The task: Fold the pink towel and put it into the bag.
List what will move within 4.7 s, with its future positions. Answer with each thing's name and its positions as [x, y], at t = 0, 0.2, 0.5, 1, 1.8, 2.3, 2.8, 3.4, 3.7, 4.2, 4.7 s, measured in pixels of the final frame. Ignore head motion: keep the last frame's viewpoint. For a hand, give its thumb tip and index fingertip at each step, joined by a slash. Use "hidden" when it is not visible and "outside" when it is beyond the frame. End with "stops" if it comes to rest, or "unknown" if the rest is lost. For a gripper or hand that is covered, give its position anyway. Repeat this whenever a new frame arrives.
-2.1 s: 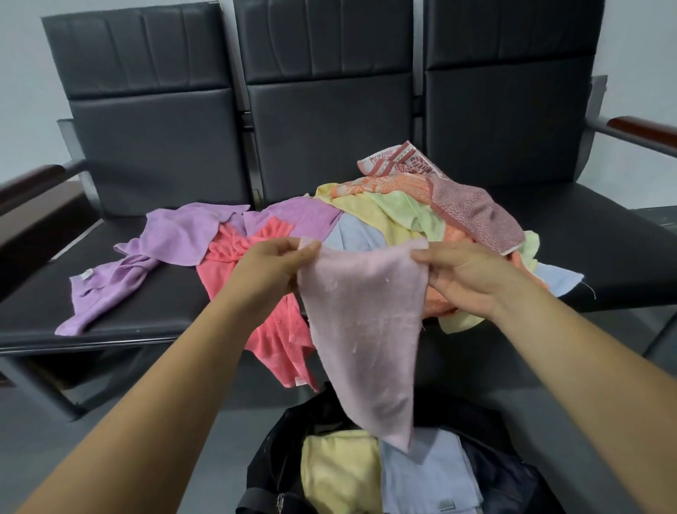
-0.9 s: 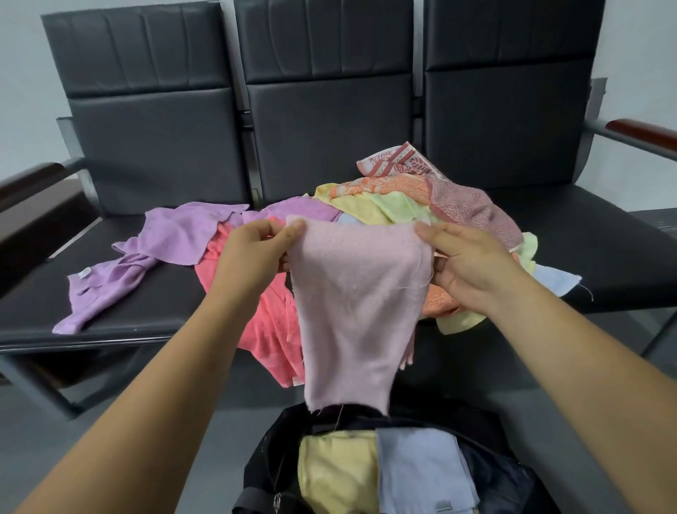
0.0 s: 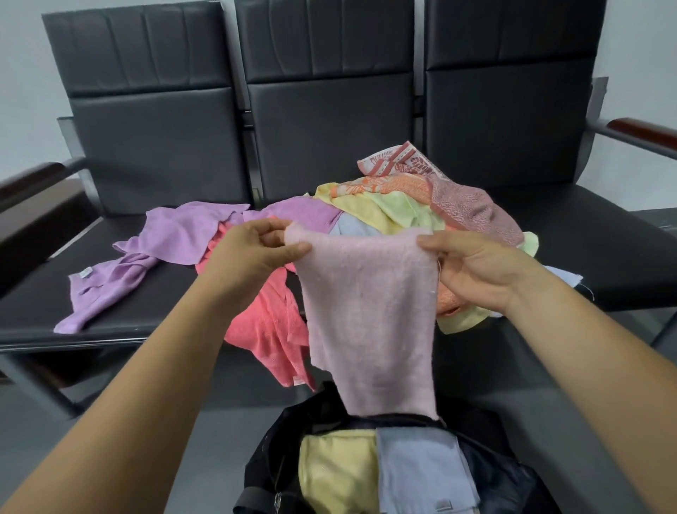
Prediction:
light pink towel: [372, 318] [362, 320] [370, 310] [364, 315] [362, 346] [416, 333] [367, 304] [368, 302] [381, 335] [383, 311] [385, 308]
left hand: [312, 246]/[303, 235] [303, 236]/[298, 239] [313, 239]/[301, 235] [322, 249]/[315, 248] [362, 255]/[356, 266] [372, 289]/[384, 274] [334, 236]/[358, 243] [334, 270]/[340, 260] [326, 246]/[330, 244] [330, 266]/[334, 255] [338, 288]/[337, 274]
right hand: [417, 237]/[398, 230] [411, 242]/[411, 238] [415, 236]/[419, 226] [412, 247]/[410, 237] [373, 285]/[375, 281] [423, 238]/[427, 246] [395, 272]/[378, 267] [412, 253]/[397, 255] [409, 259]/[384, 260] [410, 264]/[395, 265] [414, 260]/[406, 265]

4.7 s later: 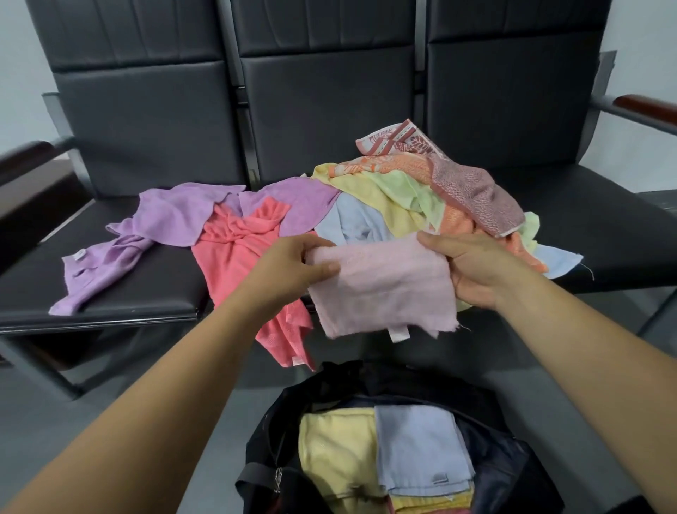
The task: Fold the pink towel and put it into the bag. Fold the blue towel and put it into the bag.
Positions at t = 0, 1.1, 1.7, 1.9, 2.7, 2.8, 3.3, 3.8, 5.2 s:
light pink towel: [385, 286] [383, 340] [349, 450] [344, 446] [329, 433] stops
light blue towel with stripes: [352, 221] [352, 221] [352, 221] [352, 221] [352, 221] [352, 221] [352, 221] [367, 232] [481, 298]
left hand: [337, 267]/[336, 253] [341, 325]/[330, 320] [326, 420]/[320, 424] [323, 430]/[310, 438] [328, 347]/[327, 353] [334, 309]/[334, 314] [362, 249]/[347, 245] [346, 223]/[334, 221] [385, 58]/[366, 73]
right hand: [415, 238]/[406, 244] [421, 313]/[417, 302] [372, 428]/[371, 421] [362, 430]/[373, 426] [368, 348]/[369, 350] [372, 317]/[374, 317] [398, 236]/[410, 224] [396, 210]/[402, 212] [526, 79]/[522, 87]

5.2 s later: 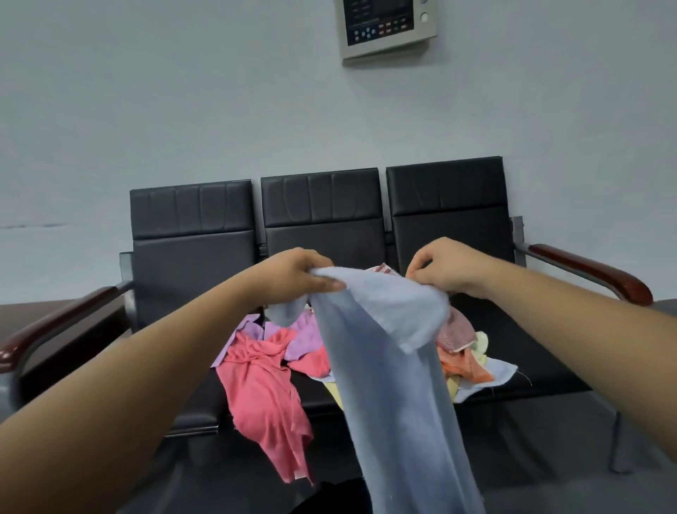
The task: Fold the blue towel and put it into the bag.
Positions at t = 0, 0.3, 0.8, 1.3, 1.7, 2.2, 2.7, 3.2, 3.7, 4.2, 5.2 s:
light blue towel with stripes: [397, 387] [359, 393] [343, 398] [370, 420] [369, 414] [365, 415] [376, 420] [367, 416] [369, 364] [351, 410] [362, 397]
left hand: [343, 285]/[336, 289] [361, 272]/[362, 286] [320, 305]/[308, 311] [307, 322]/[304, 319] [275, 334]/[275, 337] [270, 325]/[276, 320] [338, 304]/[334, 308] [355, 326]/[329, 337] [316, 257]/[322, 247] [341, 294]/[340, 299] [340, 403]/[348, 388]
right hand: [407, 282]/[406, 285] [343, 301]/[353, 302] [370, 304]/[375, 315] [395, 325]/[388, 311] [412, 297]/[407, 296] [409, 300]/[404, 297] [387, 288]/[378, 285] [373, 293]/[372, 296] [410, 233]/[392, 235] [360, 308]/[360, 306] [365, 297]/[363, 294]

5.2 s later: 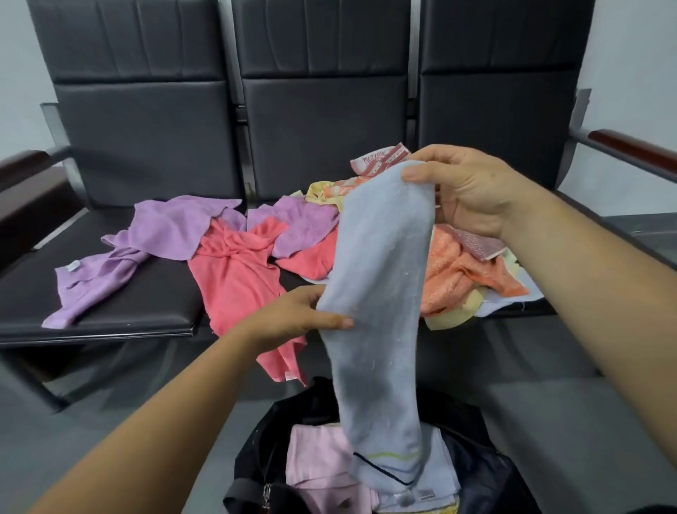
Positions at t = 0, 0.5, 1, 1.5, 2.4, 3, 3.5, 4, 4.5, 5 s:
light blue towel with stripes: [379, 318] [370, 327] [358, 320] [384, 302] [373, 279] [375, 276] [372, 276] [374, 292] [371, 316] [382, 270]
left hand: [348, 322]/[358, 303] [356, 288]/[373, 281] [348, 275]/[345, 234] [325, 252]/[324, 261] [324, 218]/[328, 202] [317, 210]/[321, 191] [313, 203]/[308, 216] [316, 222]/[319, 213] [365, 235]/[358, 230] [352, 232]/[362, 216]
right hand: [404, 175]/[401, 169] [402, 238]/[400, 231] [389, 297]/[374, 294] [415, 244]/[408, 243] [421, 206]/[406, 200] [425, 200]/[410, 193] [425, 204]/[419, 201] [422, 217]/[421, 207] [373, 249]/[378, 215] [429, 213]/[407, 216]

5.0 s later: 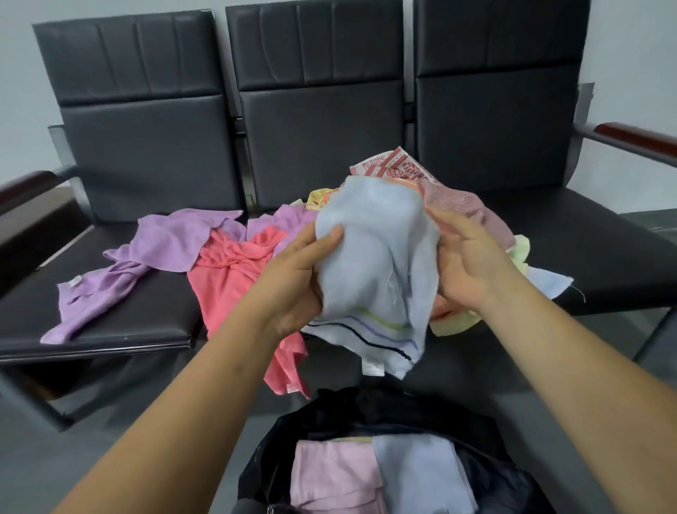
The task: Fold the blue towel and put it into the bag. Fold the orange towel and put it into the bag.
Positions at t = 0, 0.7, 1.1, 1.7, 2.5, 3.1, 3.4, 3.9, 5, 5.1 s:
light blue towel with stripes: [376, 270] [356, 299] [381, 317] [384, 301] [416, 326] [429, 487] [425, 476] [422, 475] [420, 450] [420, 450]
orange towel: [440, 305] [440, 305] [440, 305] [440, 305] [440, 305] [440, 305] [440, 305] [440, 305] [439, 267] [440, 263]
left hand: [342, 231]/[352, 215] [313, 240]/[317, 240] [339, 266]/[316, 271] [338, 287]/[335, 257] [375, 289]/[375, 292] [391, 447]/[384, 451] [401, 455]/[383, 460] [374, 445]/[368, 450] [362, 270]/[356, 251] [362, 271]/[356, 251]
right hand: [422, 209]/[400, 213] [384, 268]/[392, 238] [393, 255]/[391, 244] [416, 260]/[418, 238] [453, 302]/[451, 289] [442, 458]/[459, 463] [434, 445]/[451, 452] [454, 451]/[463, 455] [433, 250]/[428, 226] [442, 250]/[440, 256]

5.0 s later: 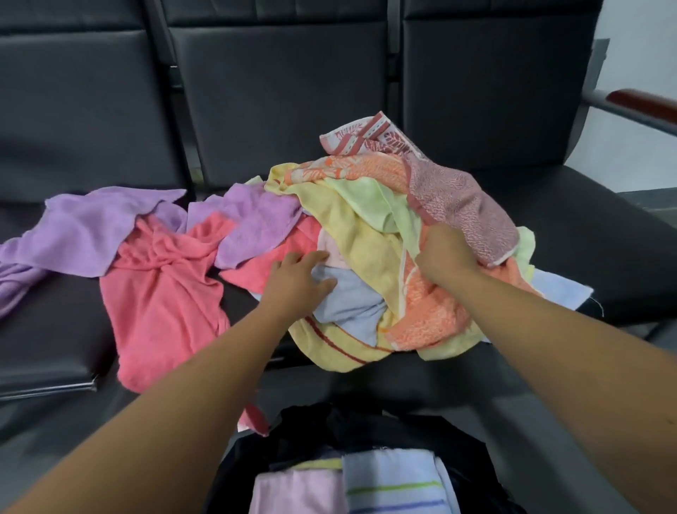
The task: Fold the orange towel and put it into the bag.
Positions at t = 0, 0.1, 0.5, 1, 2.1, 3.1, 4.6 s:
orange towel: [439, 297] [439, 294] [423, 280] [384, 357] [288, 468] outside outside
left hand: [332, 277]/[324, 250] [332, 278]/[325, 251] [348, 208]/[354, 245] [322, 177]/[344, 157] [141, 276]/[146, 262] [259, 275]/[280, 281] [254, 146]/[220, 204]
right hand: [423, 251]/[416, 219] [434, 252]/[432, 259] [393, 228]/[398, 232] [433, 210]/[417, 151] [434, 167]/[423, 190] [319, 122]/[336, 169] [282, 167]/[309, 184]

